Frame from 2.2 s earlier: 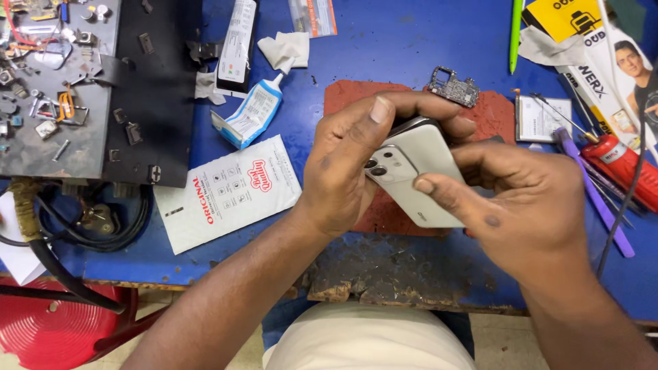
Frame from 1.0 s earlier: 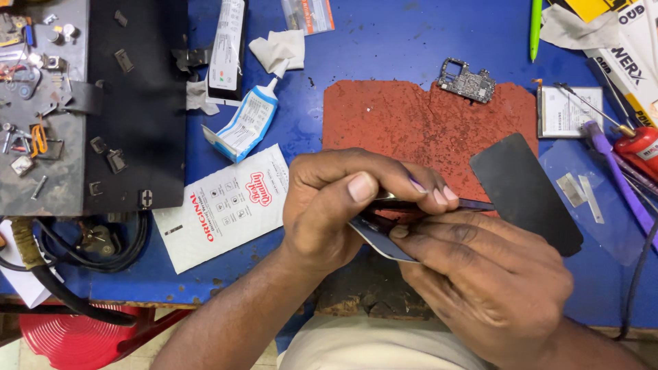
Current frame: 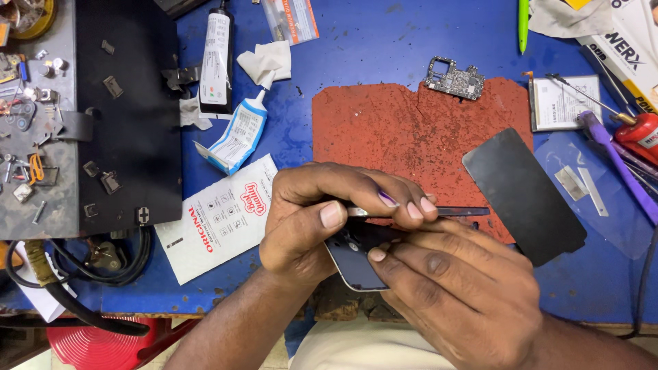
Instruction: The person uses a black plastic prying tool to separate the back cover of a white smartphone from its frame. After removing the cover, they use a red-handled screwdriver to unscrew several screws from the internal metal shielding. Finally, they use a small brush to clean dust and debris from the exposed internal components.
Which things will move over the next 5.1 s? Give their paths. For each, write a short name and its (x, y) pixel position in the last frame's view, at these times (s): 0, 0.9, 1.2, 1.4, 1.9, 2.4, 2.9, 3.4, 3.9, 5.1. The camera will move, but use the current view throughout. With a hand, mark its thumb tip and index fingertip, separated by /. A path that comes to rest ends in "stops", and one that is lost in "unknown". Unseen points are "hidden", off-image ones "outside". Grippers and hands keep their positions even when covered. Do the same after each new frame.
smartphone body: (416, 212) (414, 207) (418, 208) (417, 208) (409, 208) (404, 198) (379, 178) (337, 202) (344, 216) (378, 217)
white phone back cover: (370, 259) (375, 257) (375, 259) (375, 264) (375, 267) (373, 266) (368, 254) (443, 252) (459, 24) (427, 49)
left hand: (336, 219)/(379, 220) (318, 210)/(381, 204) (318, 216)/(382, 209) (314, 218)/(386, 211) (301, 214)/(384, 208) (300, 201)/(376, 175) (258, 146)/(342, 113) (244, 152)/(322, 119) (307, 190)/(298, 128) (355, 254)/(340, 175)
right hand: (375, 279)/(382, 251) (379, 287)/(375, 260) (389, 290)/(376, 263) (396, 290)/(375, 266) (387, 292)/(369, 271) (385, 294)/(365, 273) (384, 279)/(374, 256) (485, 231)/(492, 200) (512, 32)/(513, 27) (523, 210)/(545, 156)

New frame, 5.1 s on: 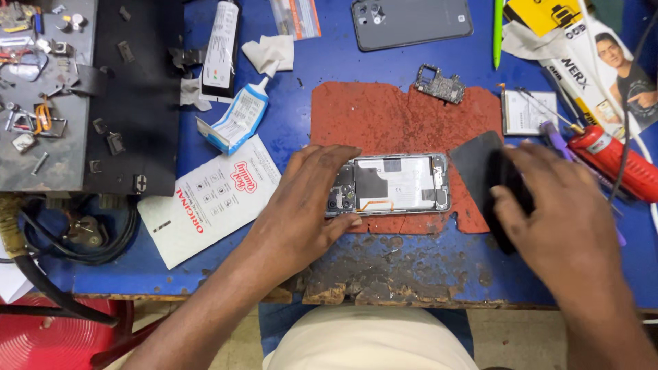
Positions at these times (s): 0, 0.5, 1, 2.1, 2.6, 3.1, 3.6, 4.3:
smartphone body: (387, 185) (411, 176) (409, 175) (409, 175) (409, 175) (409, 175) (409, 175) (408, 167)
red tool with needle tip: (615, 162) (615, 162) (615, 162) (548, 222) (410, 358) (436, 369) (552, 234) (540, 195)
left hand: (359, 225)/(355, 148) (352, 187)/(356, 178) (373, 124)/(379, 116) (354, 204)/(382, 201) (317, 316)/(313, 318) (188, 304)/(199, 292) (297, 239)/(304, 210) (355, 214)/(346, 147)
right hand: (498, 193)/(516, 149) (525, 193)/(537, 174) (598, 157)/(634, 126) (507, 241)/(516, 193) outside/(385, 354) outside/(414, 349) (528, 242)/(543, 207) (523, 225)/(531, 177)

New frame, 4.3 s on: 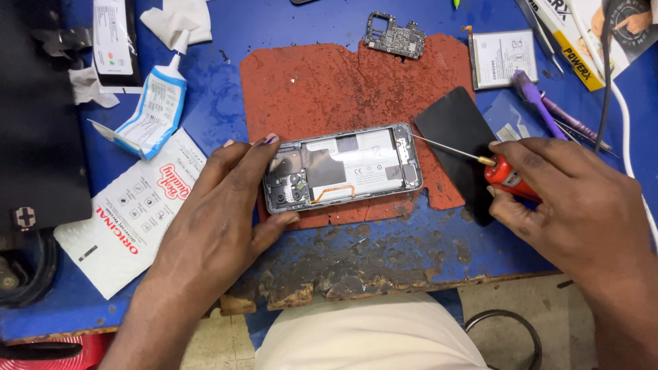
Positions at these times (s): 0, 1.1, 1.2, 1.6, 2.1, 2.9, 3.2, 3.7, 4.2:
smartphone body: (342, 169) (342, 168) (343, 168) (343, 168) (357, 173) (368, 179) stops
red tool with needle tip: (512, 179) (512, 198) (510, 202) (511, 217) (499, 241) (488, 250) (479, 254) (480, 254) (470, 259)
left hand: (295, 220)/(267, 139) (292, 221)/(262, 141) (292, 220)/(262, 142) (290, 218)/(261, 136) (307, 228)/(271, 151) (326, 240)/(288, 173) stops
right hand: (493, 202)/(501, 146) (495, 220)/(499, 167) (496, 222)/(499, 172) (496, 235)/(502, 188) (485, 253)/(499, 205) (477, 258)/(492, 213) (467, 264)/(481, 219) (470, 263)/(480, 221) (459, 268)/(471, 223)

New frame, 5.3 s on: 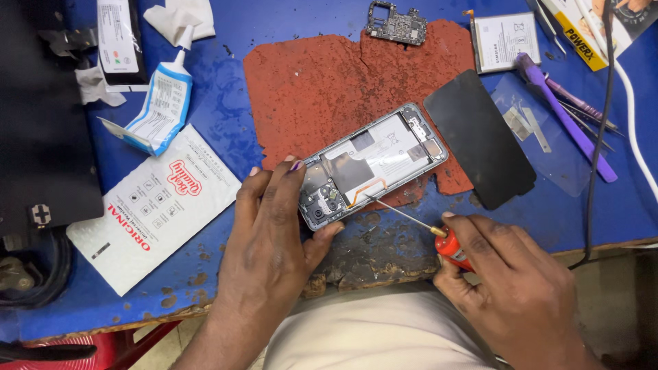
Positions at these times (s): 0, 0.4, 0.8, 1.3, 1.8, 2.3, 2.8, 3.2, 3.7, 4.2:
red tool with needle tip: (454, 250) (450, 254) (446, 254) (442, 256) (431, 259) (433, 258) (426, 259) (414, 263) (437, 264) (432, 273)
left hand: (336, 228)/(293, 167) (337, 231)/(296, 168) (337, 232)/(296, 168) (339, 232)/(298, 167) (339, 233)/(296, 168) (338, 235)/(293, 170) (336, 236)/(296, 171) (335, 238)/(295, 171) (334, 242)/(291, 174) (340, 246)/(298, 186)
right hand: (443, 262)/(453, 216) (441, 265)/(449, 218) (439, 266)/(445, 220) (436, 265)/(440, 221) (424, 270)/(430, 225) (426, 268)/(431, 224) (418, 274)/(422, 225) (409, 276)/(410, 227) (420, 279)/(421, 229) (422, 285)/(424, 235)

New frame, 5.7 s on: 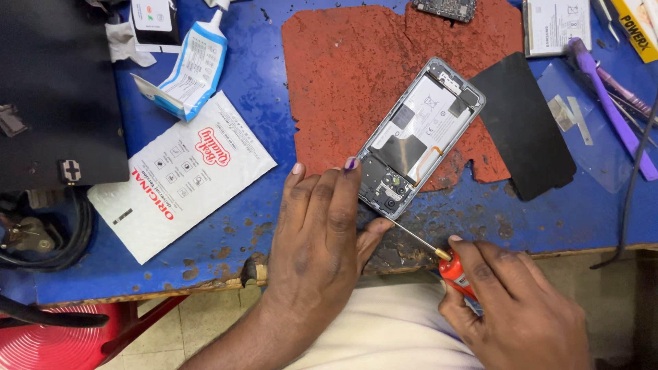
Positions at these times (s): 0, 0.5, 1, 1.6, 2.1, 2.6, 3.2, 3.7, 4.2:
smartphone body: (421, 140) (421, 139) (420, 140) (414, 144) (405, 145) stops
red tool with needle tip: (460, 277) (452, 272) (441, 260) (474, 237) (437, 231) (450, 223) (444, 232) (452, 221) (488, 168)
left hand: (387, 226)/(351, 166) (387, 227)/(351, 166) (390, 228)/(349, 167) (389, 233)/(331, 163) (392, 229)/(322, 159) (393, 227)/(323, 159) (393, 228)/(322, 159) (392, 229)/(322, 162) (390, 234)/(330, 166)
right hand: (453, 280)/(459, 239) (443, 275)/(452, 232) (428, 269)/(441, 223) (453, 250)/(470, 196) (423, 256)/(432, 193) (440, 252)/(449, 188) (429, 256)/(440, 196) (439, 242)/(442, 184) (468, 181)/(485, 129)

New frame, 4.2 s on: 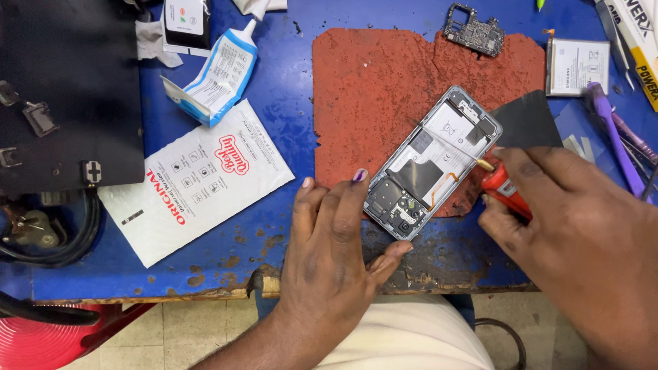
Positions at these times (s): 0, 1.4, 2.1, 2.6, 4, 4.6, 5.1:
red tool with needle tip: (506, 190) (501, 187) (478, 208) (490, 208) (476, 223) (471, 230) (467, 234)
right hand: (485, 201)/(507, 153) (482, 205)/(501, 149) (468, 229)/(475, 176) (473, 222)/(486, 175) (465, 248)/(470, 189) (460, 251)/(465, 193) (453, 257)/(463, 198)

